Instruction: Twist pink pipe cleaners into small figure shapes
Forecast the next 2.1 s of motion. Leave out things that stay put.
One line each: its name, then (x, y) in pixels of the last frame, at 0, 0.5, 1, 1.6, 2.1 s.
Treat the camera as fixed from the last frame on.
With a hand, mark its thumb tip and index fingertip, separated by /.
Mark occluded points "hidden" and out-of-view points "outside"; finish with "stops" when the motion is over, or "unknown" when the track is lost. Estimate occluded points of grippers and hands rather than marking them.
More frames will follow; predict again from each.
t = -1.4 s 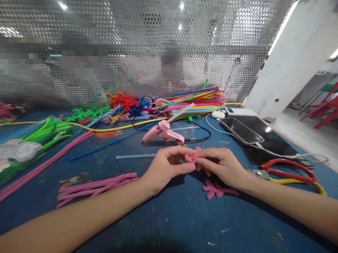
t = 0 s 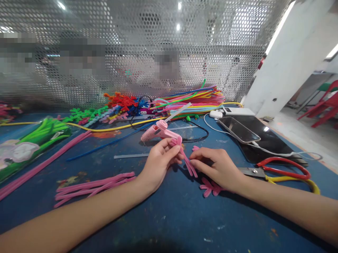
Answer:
pink pipe cleaner with loops: (182, 150) (184, 150) (181, 149) (194, 162) (188, 151)
left hand: (183, 148)/(181, 148) (184, 148)/(183, 148) (184, 147)/(182, 148) (198, 168)/(196, 169) (189, 152)/(186, 153)
right hand: (192, 163)/(189, 165) (196, 168)/(192, 170) (202, 149)/(198, 152) (205, 152)/(201, 154) (219, 136)/(214, 134)

